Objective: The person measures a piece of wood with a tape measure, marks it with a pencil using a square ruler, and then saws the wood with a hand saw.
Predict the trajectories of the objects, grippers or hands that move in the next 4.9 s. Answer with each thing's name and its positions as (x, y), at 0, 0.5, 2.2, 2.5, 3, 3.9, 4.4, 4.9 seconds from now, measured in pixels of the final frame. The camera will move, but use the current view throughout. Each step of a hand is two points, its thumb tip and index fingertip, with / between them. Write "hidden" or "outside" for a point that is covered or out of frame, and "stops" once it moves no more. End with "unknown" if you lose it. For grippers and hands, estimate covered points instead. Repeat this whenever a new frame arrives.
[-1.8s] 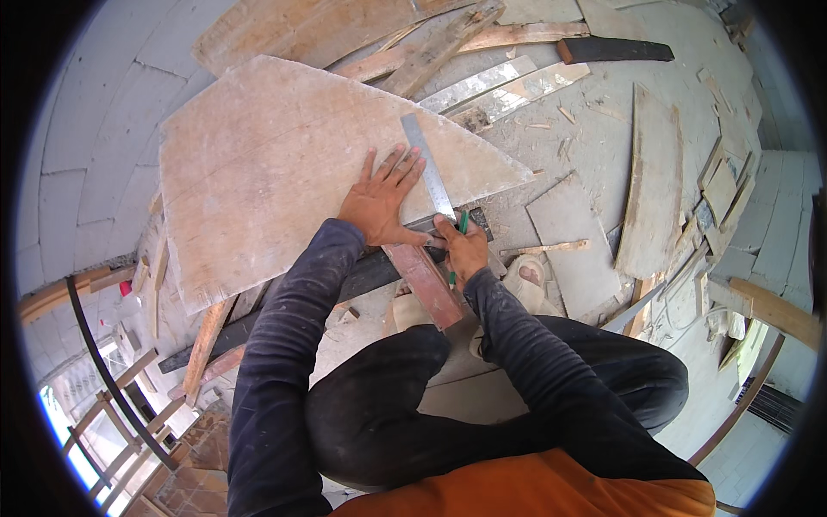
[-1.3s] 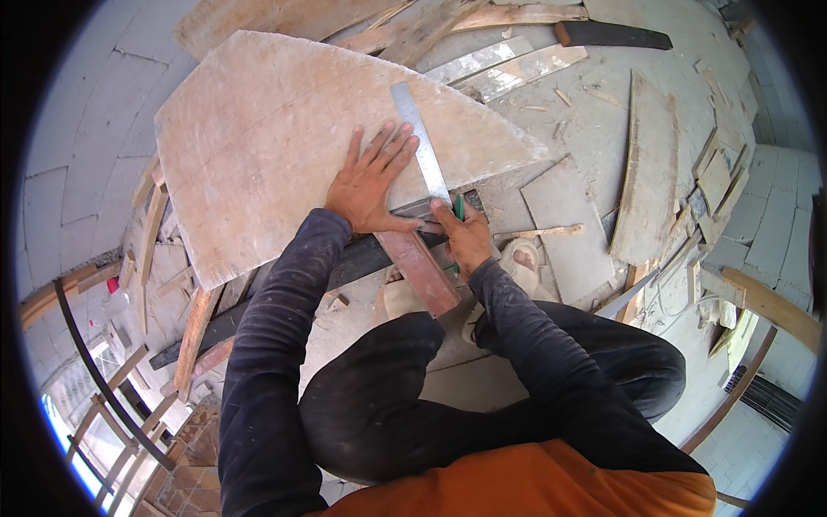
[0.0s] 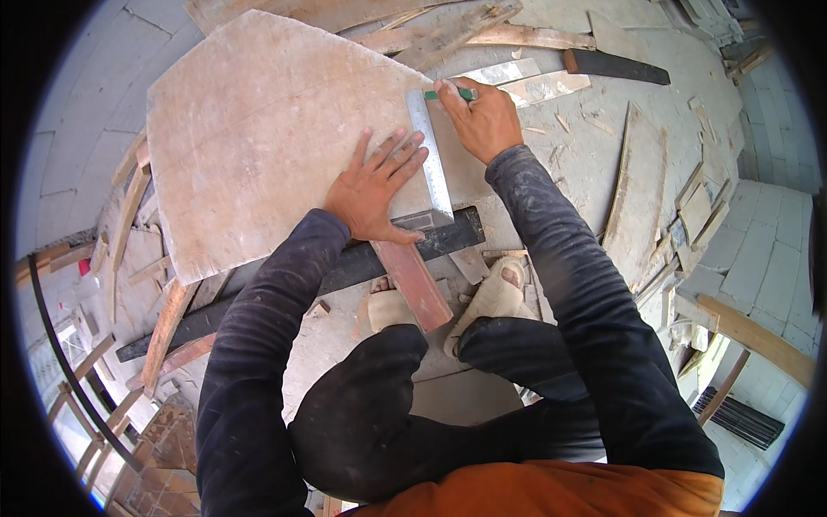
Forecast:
angled plywood board: (284, 136) (284, 136) (284, 136) (284, 136) (316, 123) (306, 125) (297, 132) (292, 145)
metal try square: hidden (431, 166) (428, 167) (443, 162) (657, 293) (584, 368) (581, 374) hidden
green carpenter pencil: (451, 94) (485, 182) (477, 211) (494, 202) (662, 324) hidden hidden hidden
hand saw with wooden handle: (612, 322) (612, 322) (612, 322) (612, 322) (612, 322) (612, 322) (608, 344) (614, 324)
right hand: (437, 88)/(450, 90) (477, 172)/(480, 174) (457, 208)/(471, 219) (473, 201)/(475, 211) (647, 314)/(644, 317) (561, 374)/(557, 380) (529, 347)/(545, 349) (534, 345)/(552, 343)

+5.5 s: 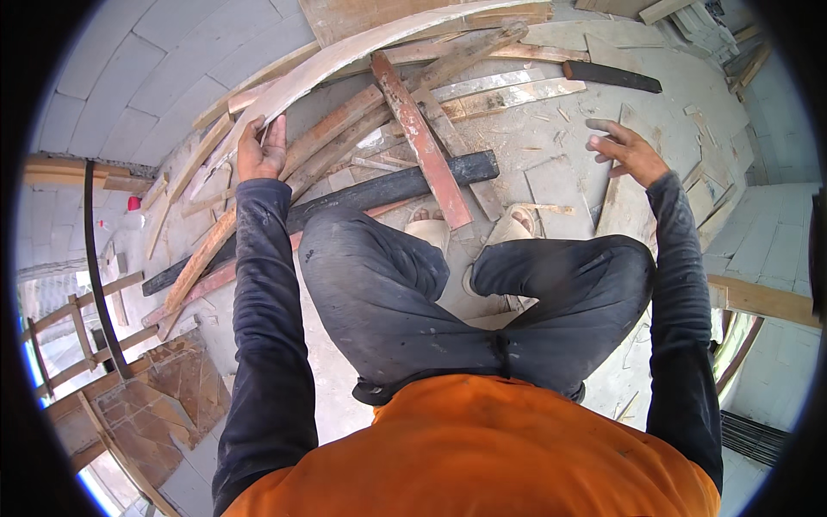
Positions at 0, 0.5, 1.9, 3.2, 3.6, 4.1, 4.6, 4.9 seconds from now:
angled plywood board: (329, 62) (296, 77) (322, 132) (333, 145) (320, 137) (325, 134) (338, 140) (335, 138)
hand saw with wooden handle: hidden hidden hidden (610, 285) (592, 292) (668, 270) (777, 224) (595, 110)
reddish wooden beam: (421, 140) (417, 133) (419, 147) (431, 184) stops
left hand: (254, 122)/(258, 119) (239, 140)/(240, 140) (284, 205)/(289, 202) (282, 220)/(286, 222) (284, 213)/(288, 215) (295, 203)/(302, 203) (327, 211)/(333, 218) (375, 166)/(365, 153)
right hand: (583, 143)/(582, 129) (431, 213)/(459, 192) (435, 216)/(463, 194) (543, 328)/(555, 326) (529, 320)/(543, 312) (582, 322)/(592, 324) (751, 307)/(771, 294) (614, 205)/(642, 167)

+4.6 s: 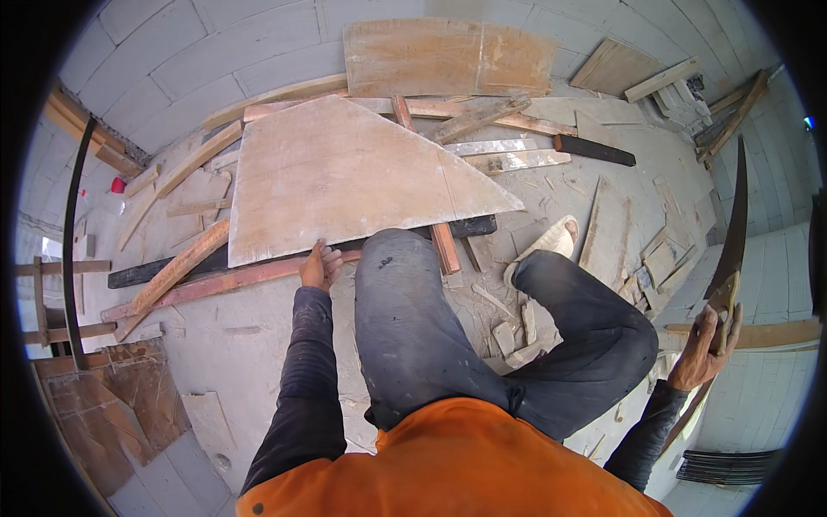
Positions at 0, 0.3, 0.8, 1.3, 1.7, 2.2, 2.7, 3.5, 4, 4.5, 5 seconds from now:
hand saw with wooden handle: (731, 258) (584, 175) (457, 203) (456, 215) (456, 206) (456, 211) (456, 214) (442, 174) (447, 190) (440, 158) (449, 195)
left hand: (324, 242)/(327, 250) (386, 204)/(376, 191) (418, 177)/(413, 149) (420, 178)/(421, 151) (421, 178)/(421, 149) (420, 177)/(418, 149) (418, 174)/(412, 146) (420, 173)/(410, 144) (420, 173)/(409, 145) (427, 212)/(422, 168) (426, 232)/(421, 175)
right hand: (713, 315)/(729, 306) (611, 243)/(627, 218) (468, 245)/(480, 225) (467, 260)/(478, 237) (469, 241)/(477, 219) (469, 238)/(476, 217) (466, 238)/(474, 219) (450, 195)/(459, 181) (452, 211)/(460, 195) (443, 178)/(448, 161) (460, 215)/(463, 193)

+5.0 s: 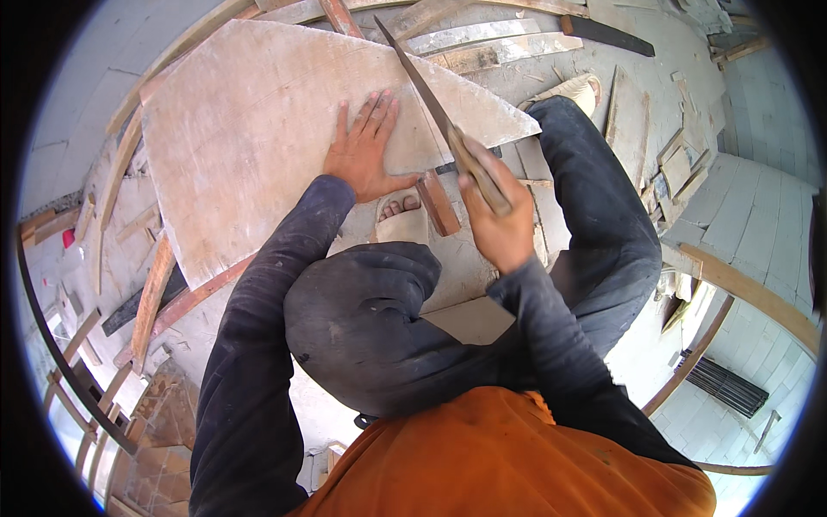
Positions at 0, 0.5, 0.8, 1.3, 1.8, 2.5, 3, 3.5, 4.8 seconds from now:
hand saw with wooden handle: (443, 124) (431, 115) (435, 114) (431, 102) (431, 106) (452, 168) (447, 154) (444, 146) (471, 187)
left hand: (416, 177)/(397, 99) (416, 175)/(396, 98) (419, 183)/(403, 105) (420, 175)/(402, 99) (418, 176)/(402, 99) (414, 176)/(396, 101) (414, 176)/(396, 100) (414, 170)/(399, 96) (407, 161)/(388, 89)
right hand: (466, 174)/(468, 137) (453, 164)/(455, 127) (452, 170)/(461, 134) (451, 158)/(457, 127) (450, 164)/(459, 132) (471, 215)/(475, 174) (467, 202)/(470, 163) (467, 200)/(468, 163) (493, 253)/(497, 216)

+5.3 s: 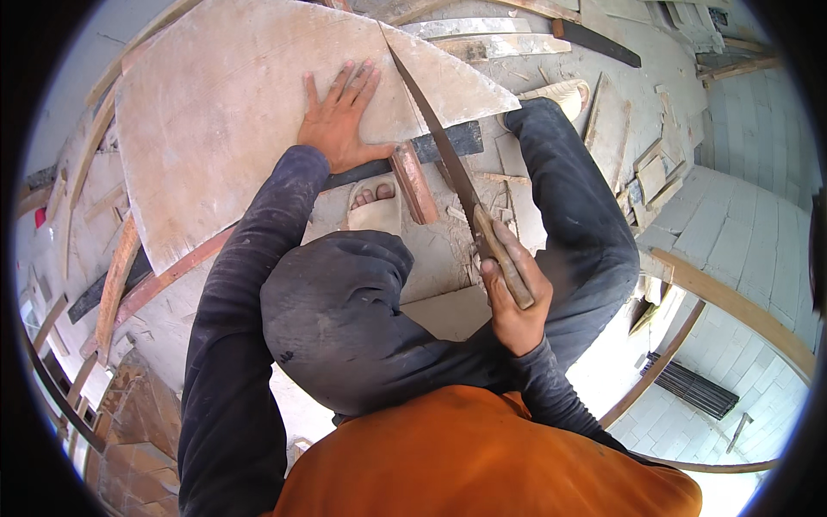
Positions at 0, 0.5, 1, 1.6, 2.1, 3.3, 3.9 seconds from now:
hand saw with wooden handle: (456, 174) (455, 170) (463, 178) (429, 104) (432, 107) (461, 197) (440, 155)
right hand: (474, 242)/(481, 204) (474, 238)/(479, 198) (484, 246)/(489, 209) (447, 159)/(453, 124) (448, 155)/(448, 120) (483, 268)/(490, 231) (461, 214)/(466, 178)

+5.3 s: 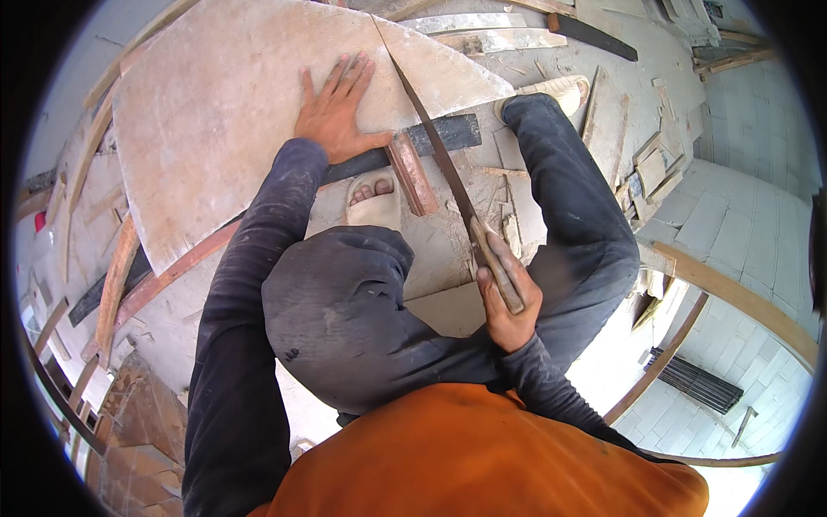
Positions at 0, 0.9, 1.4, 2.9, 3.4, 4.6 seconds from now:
hand saw with wooden handle: (456, 187) (458, 191) (470, 205) (486, 221) (480, 212) (449, 157)
right hand: (481, 271)/(487, 234) (486, 274)/(490, 237) (496, 288)/(502, 252) (518, 303)/(522, 269) (516, 301)/(521, 267) (478, 224)/(482, 193)

